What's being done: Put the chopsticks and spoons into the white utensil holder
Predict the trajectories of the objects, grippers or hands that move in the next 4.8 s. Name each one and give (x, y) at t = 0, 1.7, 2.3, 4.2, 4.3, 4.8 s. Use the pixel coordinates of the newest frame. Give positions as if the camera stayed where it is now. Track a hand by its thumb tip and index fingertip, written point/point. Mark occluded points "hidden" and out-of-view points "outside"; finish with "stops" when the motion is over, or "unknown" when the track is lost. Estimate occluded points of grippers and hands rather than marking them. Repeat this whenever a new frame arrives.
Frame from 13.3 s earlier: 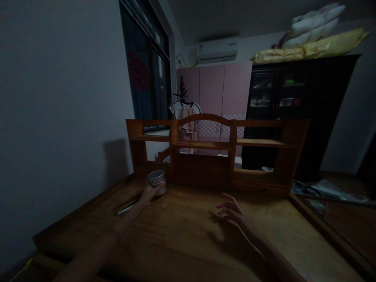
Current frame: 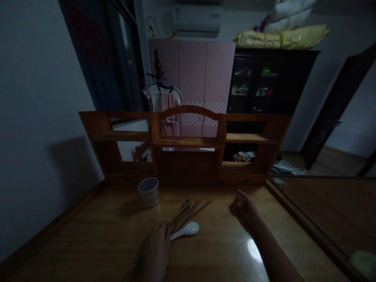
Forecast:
white utensil holder: (149, 192) (149, 192) (152, 189) (223, 197) (223, 197) (219, 199)
wooden chopstick: (195, 214) (184, 217) stops
left hand: (168, 229)/(171, 225) (156, 190)/(144, 181) (159, 194)/(151, 186) (162, 198)/(164, 189) stops
right hand: (239, 191)/(243, 200) (239, 192)/(242, 202) (237, 193)/(239, 202) (217, 200)/(226, 189) (217, 200)/(225, 189) (209, 207)/(210, 190)

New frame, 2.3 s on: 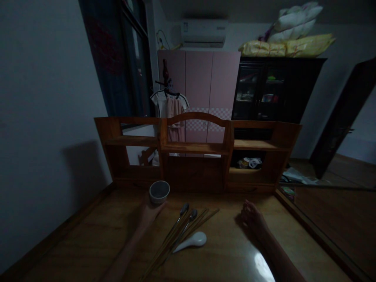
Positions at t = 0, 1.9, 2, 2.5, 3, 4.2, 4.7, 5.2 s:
white utensil holder: (159, 194) (232, 206) (232, 206) (232, 210) stops
wooden chopstick: (202, 223) (202, 223) (202, 223) (202, 223) (202, 223) (202, 223) (189, 228) (188, 226)
left hand: (166, 200)/(158, 192) (170, 204)/(172, 195) (170, 204)/(172, 195) (171, 205)/(174, 196) (171, 207)/(174, 199) stops
right hand: (247, 202)/(249, 212) (226, 209)/(234, 198) (225, 209)/(234, 197) (219, 216)/(219, 198) (204, 216)/(207, 204) (224, 264)/(213, 242) (208, 212)/(201, 209) (206, 207)/(203, 209)

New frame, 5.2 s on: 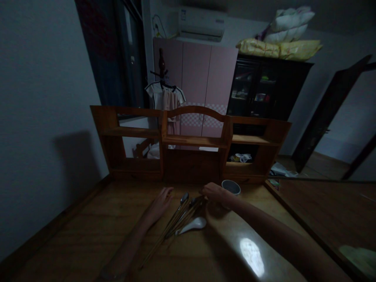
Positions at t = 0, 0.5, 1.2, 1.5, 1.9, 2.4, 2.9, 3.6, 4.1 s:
wooden chopstick: (189, 212) (197, 207) (209, 191) (217, 202) (220, 202) (220, 199) (224, 198) (225, 199) (227, 198)
wooden chopstick: hidden hidden hidden hidden (202, 203) (202, 203) (203, 202) (202, 198) (215, 191)
left hand: (172, 196)/(175, 190) (178, 197)/(180, 192) (208, 201)/(210, 202) (219, 198)/(224, 201) (222, 207)/(224, 210) (223, 213)/(224, 213) (201, 200)/(201, 201) (198, 202)/(199, 201) (212, 188)/(211, 188)
right hand: (206, 195)/(203, 197) (215, 187)/(212, 188) (214, 175)/(211, 172) (215, 188)/(210, 185) (224, 188)/(221, 186) (224, 186)/(223, 185) (226, 186)/(225, 186) stops

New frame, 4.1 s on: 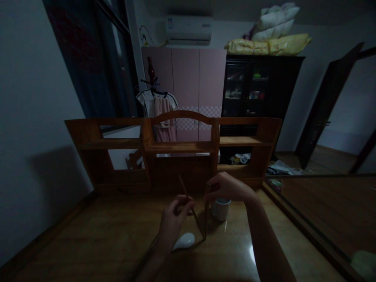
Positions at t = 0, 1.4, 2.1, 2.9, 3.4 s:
wooden chopstick: (206, 214) (196, 207) (160, 198) (204, 217) (205, 218)
wooden chopstick: (192, 207) (195, 205) (158, 197) (202, 217) (204, 217)
left hand: (191, 203)/(192, 201) (199, 213)/(201, 211) (171, 201)/(176, 200) (209, 221)/(212, 223) (211, 225)/(213, 223)
right hand: (205, 200)/(209, 198) (206, 191)/(202, 186) (187, 201)/(188, 203) (200, 195)/(199, 193) (203, 198)/(203, 197)

